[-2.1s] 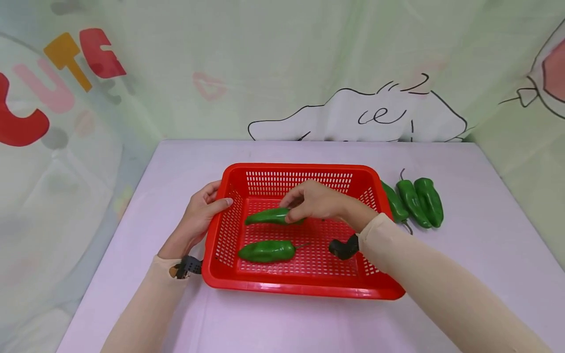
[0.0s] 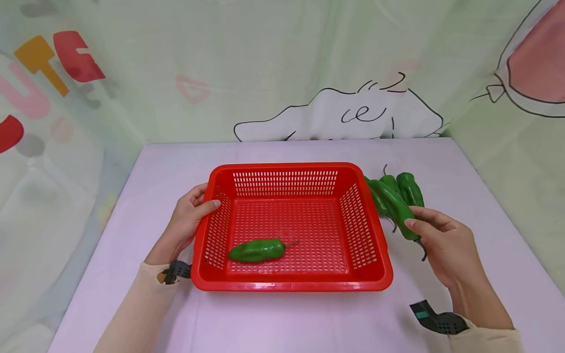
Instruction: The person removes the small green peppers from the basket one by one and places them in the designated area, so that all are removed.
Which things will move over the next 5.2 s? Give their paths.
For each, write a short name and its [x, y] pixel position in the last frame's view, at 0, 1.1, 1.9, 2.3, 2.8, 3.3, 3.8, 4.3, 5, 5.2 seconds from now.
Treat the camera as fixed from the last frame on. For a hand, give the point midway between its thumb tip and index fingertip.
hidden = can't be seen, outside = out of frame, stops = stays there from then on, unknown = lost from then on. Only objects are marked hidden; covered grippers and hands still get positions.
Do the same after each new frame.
green pepper: [396, 208] [394, 236] [394, 240] [384, 230] stops
right hand: [418, 213] [414, 240] [414, 242] [415, 222] [368, 191] [316, 190] [293, 203] [283, 217] [277, 232] [276, 236]

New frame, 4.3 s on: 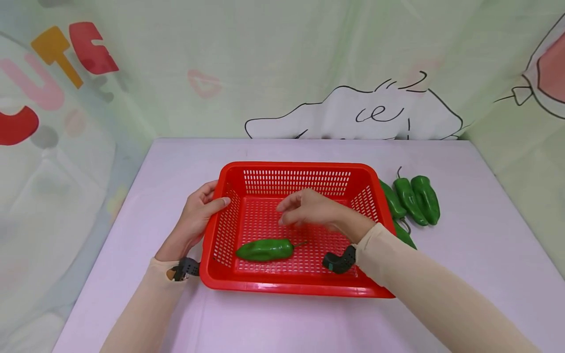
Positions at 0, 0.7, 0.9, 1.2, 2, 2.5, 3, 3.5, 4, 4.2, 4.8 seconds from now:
green pepper: [266, 249] [266, 249] [266, 249] [266, 253] [263, 264] [263, 264] [265, 249] [271, 235] [285, 221] [291, 218] [311, 209]
right hand: [292, 217] [285, 232] [285, 236] [283, 243] [285, 261] [286, 263] [288, 249] [295, 234] [310, 222] [316, 218] [337, 212]

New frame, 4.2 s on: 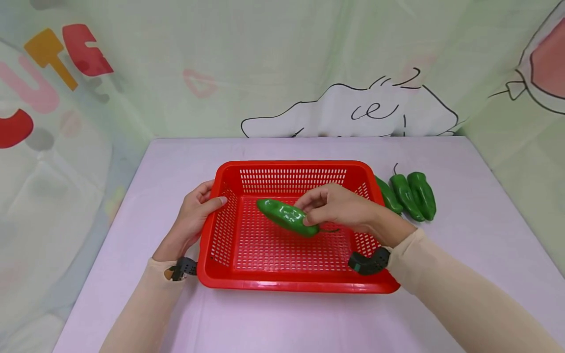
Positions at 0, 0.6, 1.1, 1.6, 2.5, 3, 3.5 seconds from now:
green pepper: [288, 217] [308, 208] [337, 199] [369, 197] [421, 212] [423, 226] [426, 238]
right hand: [313, 217] [333, 210] [363, 202] [396, 202] [449, 222] unknown

